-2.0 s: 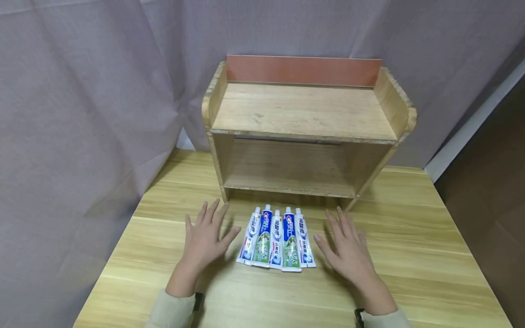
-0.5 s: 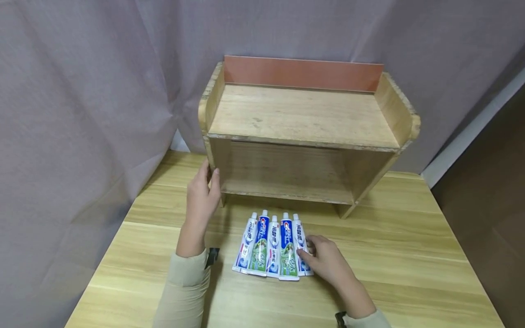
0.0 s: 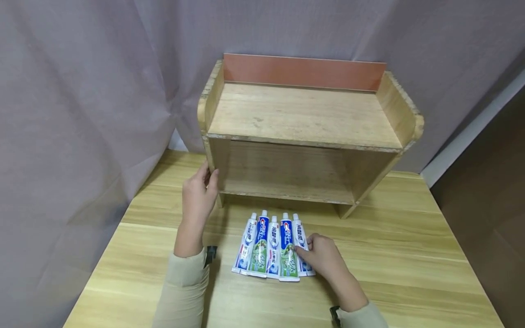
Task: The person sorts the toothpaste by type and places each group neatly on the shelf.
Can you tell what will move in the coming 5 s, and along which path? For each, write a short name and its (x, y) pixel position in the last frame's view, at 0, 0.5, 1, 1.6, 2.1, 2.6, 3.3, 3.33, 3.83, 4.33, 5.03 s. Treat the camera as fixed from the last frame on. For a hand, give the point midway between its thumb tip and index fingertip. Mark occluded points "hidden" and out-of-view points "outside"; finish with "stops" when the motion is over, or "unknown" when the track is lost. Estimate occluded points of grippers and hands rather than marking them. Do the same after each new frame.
white toothpaste tube with blue lettering: (302, 245) (303, 243) (306, 244) (307, 239) (309, 232) (309, 232) (308, 231) (308, 231) (310, 228) (312, 224) (314, 218)
right hand: (309, 248) (310, 246) (312, 244) (315, 238) (317, 232) (318, 232) (317, 230) (317, 230) (319, 228) (321, 225) (323, 219)

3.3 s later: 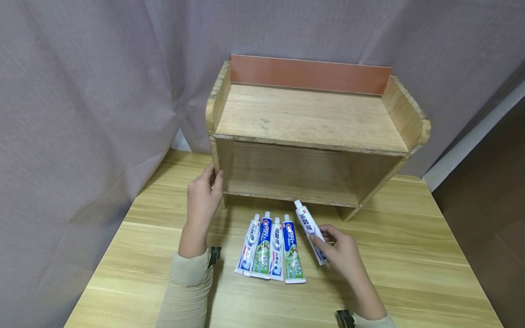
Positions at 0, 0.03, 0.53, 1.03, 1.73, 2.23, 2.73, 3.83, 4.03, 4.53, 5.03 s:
white toothpaste tube with blue lettering: (312, 232) (312, 232) (314, 230) (316, 226) (318, 219) (321, 214) (325, 210) (331, 200) (332, 197) (339, 185) (342, 175)
right hand: (321, 232) (321, 232) (323, 229) (325, 226) (327, 221) (331, 216) (334, 213) (342, 205) (344, 202) (350, 192) (354, 182)

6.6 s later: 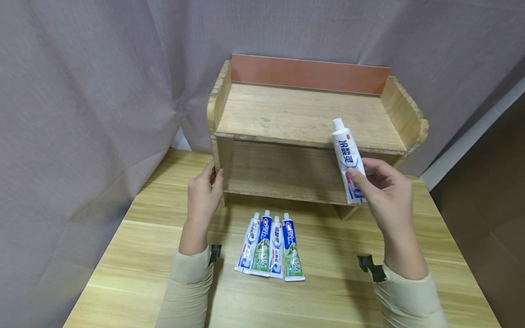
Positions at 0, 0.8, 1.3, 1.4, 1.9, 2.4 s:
white toothpaste tube with blue lettering: (349, 161) (354, 152) (357, 142) (359, 138) (359, 124) (358, 111)
right hand: (359, 167) (362, 156) (365, 146) (367, 143) (367, 127) (366, 116)

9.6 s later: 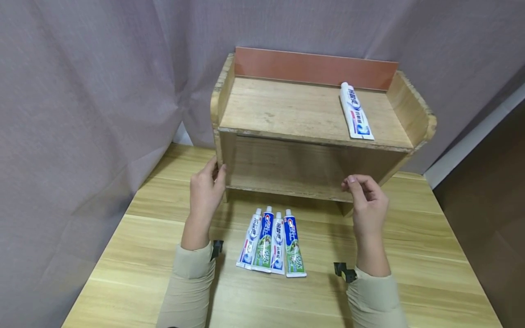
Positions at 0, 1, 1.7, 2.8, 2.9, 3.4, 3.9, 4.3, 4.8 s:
right hand: (356, 180) (322, 207) (308, 224) (303, 232) (302, 233) (301, 238) stops

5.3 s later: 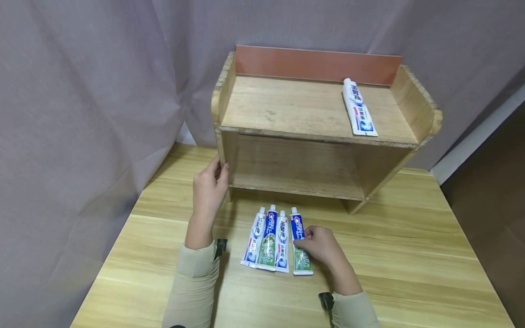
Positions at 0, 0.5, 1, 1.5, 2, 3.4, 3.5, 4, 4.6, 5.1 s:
blue and green Crest toothpaste tube: (299, 241) (301, 241) (301, 238) (301, 236) (302, 234) (304, 232) (304, 232) (306, 231) (307, 229) (309, 227)
right hand: (307, 241) (308, 239) (308, 236) (309, 235) (310, 234) (311, 230) (311, 230) (312, 229) (314, 227) (316, 225)

